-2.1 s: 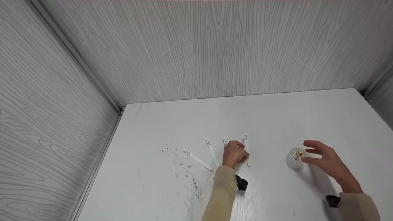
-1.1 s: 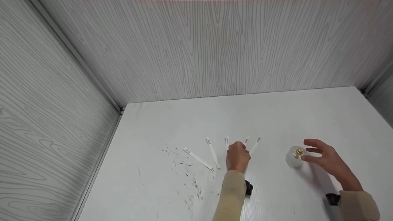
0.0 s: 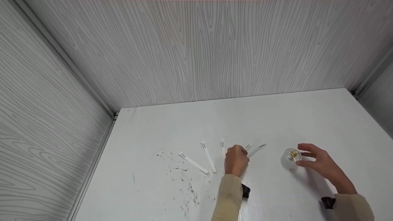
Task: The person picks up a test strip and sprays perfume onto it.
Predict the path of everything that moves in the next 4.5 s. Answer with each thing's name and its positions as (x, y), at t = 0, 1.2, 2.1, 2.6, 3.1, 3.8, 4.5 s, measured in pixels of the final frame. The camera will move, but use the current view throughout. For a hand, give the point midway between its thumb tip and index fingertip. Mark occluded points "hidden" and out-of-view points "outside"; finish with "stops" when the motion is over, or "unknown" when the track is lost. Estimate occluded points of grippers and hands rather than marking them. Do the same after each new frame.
glass perfume bottle with gold nozzle: (291, 158) (291, 158) (291, 157) (290, 158) (295, 153) (297, 151) (298, 150)
white paper test strip: (255, 152) (247, 143) stops
right hand: (293, 150) (290, 150) (284, 154) (283, 154) (290, 146) (291, 141) (288, 139)

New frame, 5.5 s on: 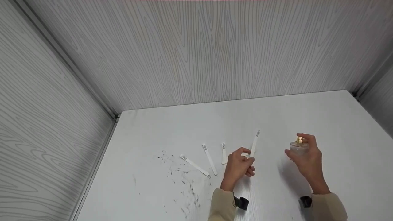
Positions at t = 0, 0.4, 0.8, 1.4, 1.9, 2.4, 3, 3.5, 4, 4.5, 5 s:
glass perfume bottle with gold nozzle: (298, 148) (292, 150) (287, 149) (290, 150) (290, 150) (292, 150) stops
white paper test strip: (254, 146) (255, 147) (256, 147) (261, 148) (264, 148) (265, 148) (264, 148) (263, 147) (264, 148) (265, 148) (262, 146)
left hand: (251, 153) (252, 154) (254, 154) (259, 156) (262, 156) (263, 157) (261, 156) (261, 156) (261, 156) (262, 157) (259, 156)
right hand: (289, 140) (283, 140) (279, 141) (283, 141) (284, 141) (286, 140) (287, 141) stops

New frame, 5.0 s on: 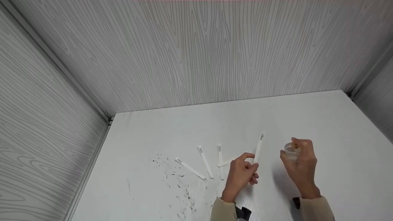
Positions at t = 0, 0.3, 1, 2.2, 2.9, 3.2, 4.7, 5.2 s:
glass perfume bottle with gold nozzle: (292, 151) (295, 150) (298, 150) stops
white paper test strip: (259, 149) (256, 149) (265, 144) (272, 132) (278, 133) stops
left hand: (256, 158) (255, 158) (261, 147) (268, 135) (267, 138) (266, 140) (235, 139) (225, 142)
right hand: (286, 143) (287, 142) (290, 141) stops

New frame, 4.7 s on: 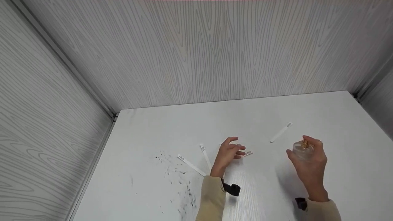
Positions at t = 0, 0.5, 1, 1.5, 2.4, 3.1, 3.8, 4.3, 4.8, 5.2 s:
white paper test strip: (246, 155) (246, 155) (246, 155) (246, 155) (246, 155) (235, 157) (234, 153) (234, 149) (238, 150) (241, 153)
left hand: (236, 138) (227, 141) (222, 143) (222, 148) (222, 152) (222, 155) (222, 156) (227, 155) (233, 158) (237, 161)

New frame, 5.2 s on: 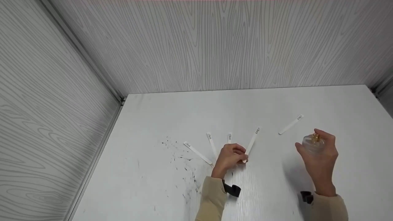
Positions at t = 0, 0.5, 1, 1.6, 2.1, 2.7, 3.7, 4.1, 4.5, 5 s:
glass perfume bottle with gold nozzle: (313, 143) (310, 144) (307, 144) (301, 146) stops
white paper test strip: (252, 144) (258, 144) (268, 143) (269, 143) (268, 143) (268, 143) (268, 142) (267, 141) (267, 141) (270, 143)
left hand: (244, 151) (249, 153) (260, 154) (261, 153) (262, 152) (261, 152) (261, 152) (260, 151) (261, 151) (264, 153)
right hand: (304, 134) (300, 135) (297, 135) (292, 136) (293, 137) (292, 138) (296, 135) (295, 137) stops

